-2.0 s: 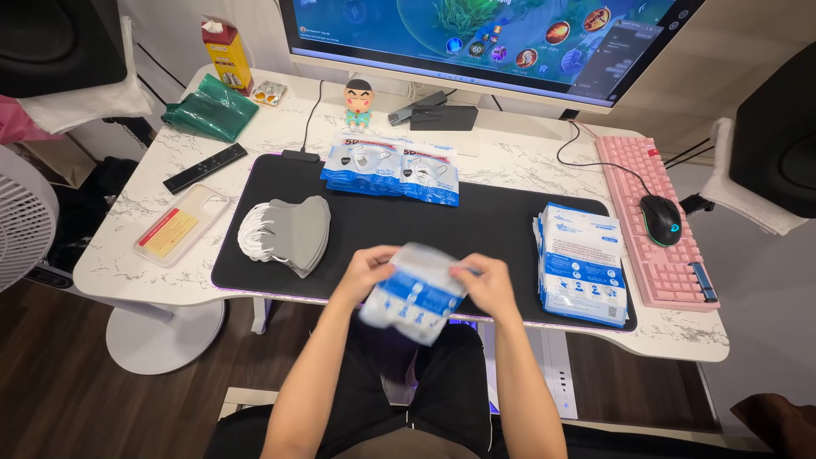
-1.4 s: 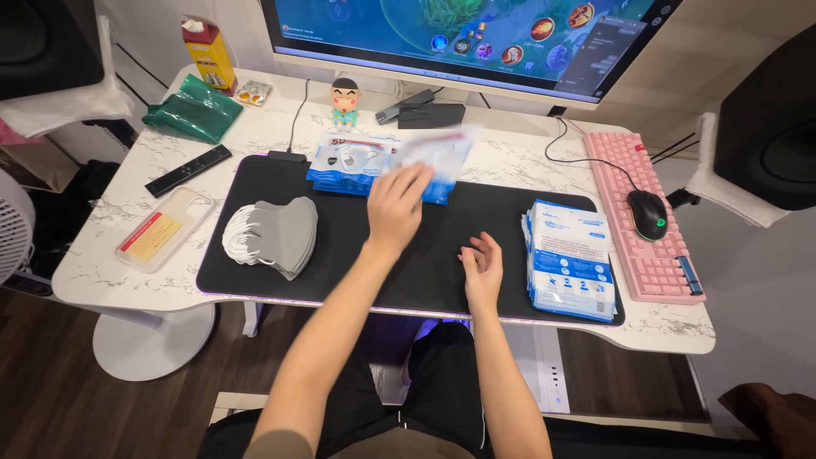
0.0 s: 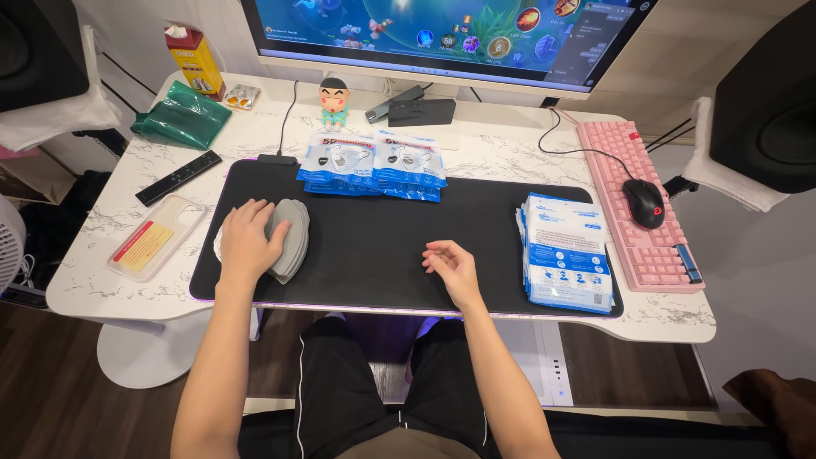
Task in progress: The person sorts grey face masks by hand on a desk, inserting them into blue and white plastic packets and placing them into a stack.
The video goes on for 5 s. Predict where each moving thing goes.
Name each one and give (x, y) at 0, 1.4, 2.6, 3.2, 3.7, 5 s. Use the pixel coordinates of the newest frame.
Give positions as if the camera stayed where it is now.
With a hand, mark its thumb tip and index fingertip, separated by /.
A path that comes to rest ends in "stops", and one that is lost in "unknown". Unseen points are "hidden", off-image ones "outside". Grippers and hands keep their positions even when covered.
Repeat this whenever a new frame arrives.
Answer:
grey face mask: (288, 232) (433, 267) (429, 263) (429, 262) (448, 258) hidden
grey face mask: hidden (281, 234) (281, 234) (288, 233) (413, 260) (428, 265)
left hand: (287, 220)/(272, 207) (429, 243)/(428, 237) (293, 215)/(278, 207) (275, 213)/(275, 214) (413, 233)/(412, 225) (409, 227)/(407, 222)
right hand: (431, 256)/(427, 246) (430, 252)/(432, 263) (426, 250)/(433, 259) stops

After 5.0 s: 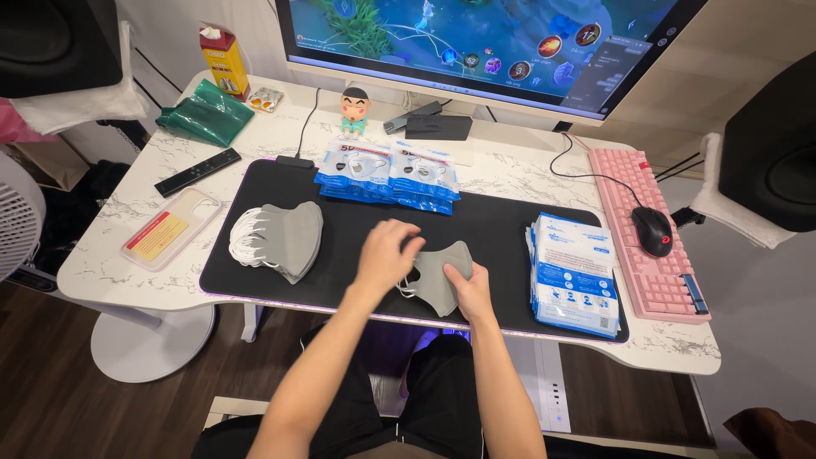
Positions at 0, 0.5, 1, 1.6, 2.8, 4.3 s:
grey face mask: (291, 237) (291, 237) (291, 237) (324, 230) (449, 274) (442, 272)
left hand: (420, 238)/(418, 233) (298, 206)/(300, 197) (300, 214)/(295, 206) (324, 211)/(324, 208) (458, 248)/(447, 248) (298, 214)/(294, 208)

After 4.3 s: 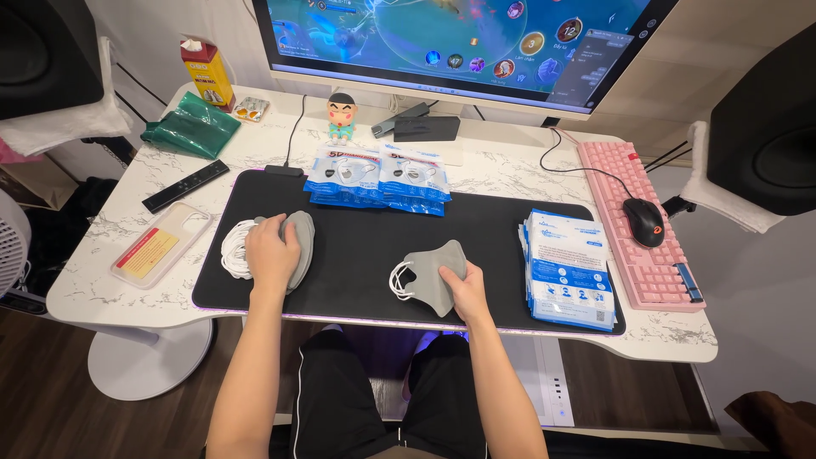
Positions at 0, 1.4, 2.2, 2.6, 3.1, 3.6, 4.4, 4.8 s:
grey face mask: (297, 246) (291, 244) (441, 276) stops
left hand: (289, 223)/(285, 217) (282, 214)/(279, 213) (437, 260)/(438, 242) (444, 259)/(442, 247) (337, 213)/(337, 213) (285, 223)/(281, 220) (281, 222)/(280, 226) (279, 218)/(279, 219)
right hand: (436, 263)/(436, 264) (437, 263)/(437, 264) (461, 245)/(451, 259) (439, 266)/(440, 268) stops

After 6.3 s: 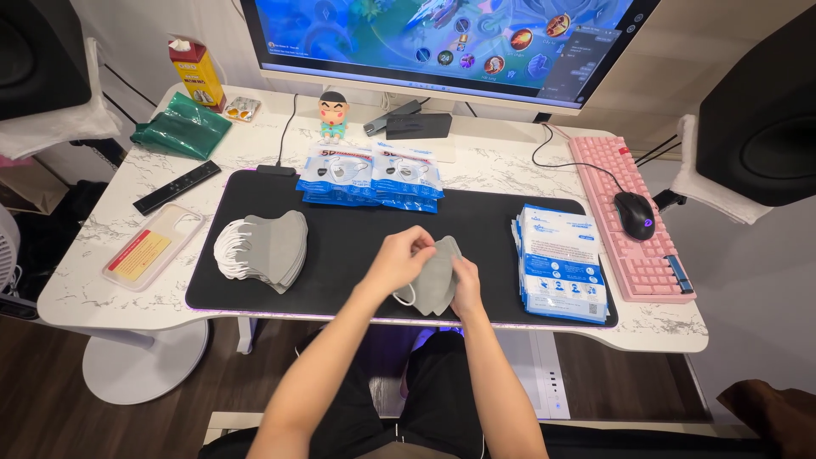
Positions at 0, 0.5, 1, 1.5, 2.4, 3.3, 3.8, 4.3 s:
grey face mask: (274, 247) (274, 247) (274, 247) (274, 247) (274, 247) (335, 245) (437, 272) (436, 274)
left hand: (433, 252)/(433, 247) (440, 250)/(436, 246) (352, 223)/(350, 221) (285, 228)/(276, 223) (277, 225)/(272, 224) (332, 226)/(332, 224) (435, 249)/(434, 246) (439, 251)/(430, 245)
right hand: (448, 255)/(440, 263) (432, 262)/(433, 265) (430, 261)/(432, 261) (430, 260)/(432, 261) (431, 261)/(433, 261) (431, 260)/(433, 261) (455, 240)/(442, 255) (434, 260)/(434, 263)

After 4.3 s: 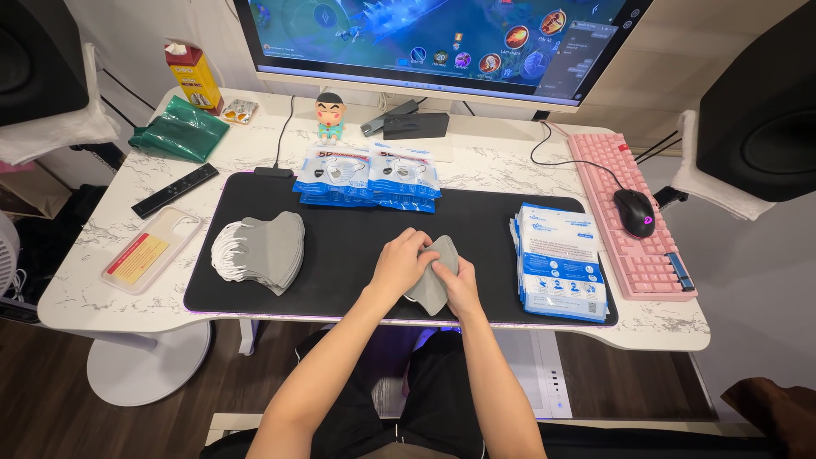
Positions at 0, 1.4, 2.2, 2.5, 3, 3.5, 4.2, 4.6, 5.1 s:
grey face mask: (272, 249) (272, 249) (284, 245) (355, 258) (434, 276) (434, 277) (425, 274) stops
left hand: (436, 252)/(428, 246) (278, 228)/(272, 219) (269, 221)/(274, 221) (348, 233)/(350, 225) (430, 252)/(431, 246) (430, 254)/(428, 250) (275, 222)/(278, 216) stops
right hand: (432, 261)/(432, 264) (428, 258)/(430, 262) (428, 259)/(430, 262) (429, 259)/(430, 262) (453, 242)/(444, 255) (430, 264)/(430, 265) stops

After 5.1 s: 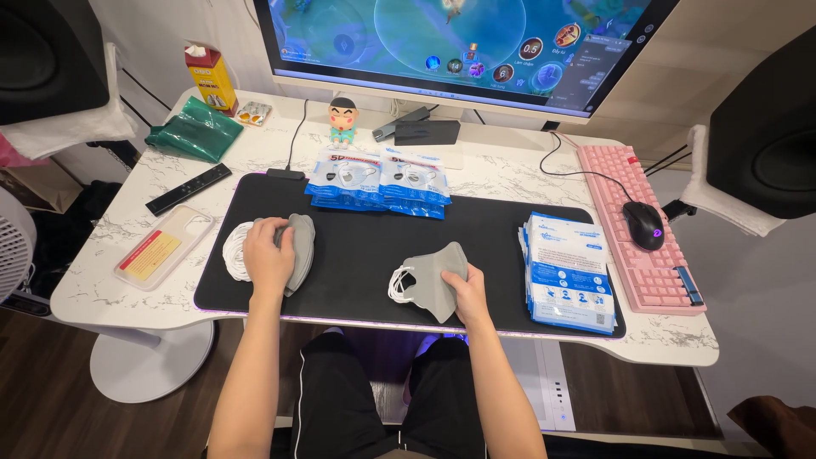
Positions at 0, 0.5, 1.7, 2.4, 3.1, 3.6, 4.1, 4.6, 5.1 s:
grey face mask: (298, 249) (297, 244) (443, 277) (435, 273) (434, 268) (436, 267) (439, 272) stops
grey face mask: hidden hidden (294, 218) (294, 218) (294, 218) (294, 218) (294, 218) (297, 239) (381, 233)
left hand: (289, 229)/(287, 224) (290, 230)/(286, 227) (443, 259)/(440, 253) (299, 215)/(305, 208) (298, 230)/(287, 225) (291, 229)/(285, 224) (287, 230)/(286, 227) (290, 230)/(288, 230) (366, 246)/(366, 240)

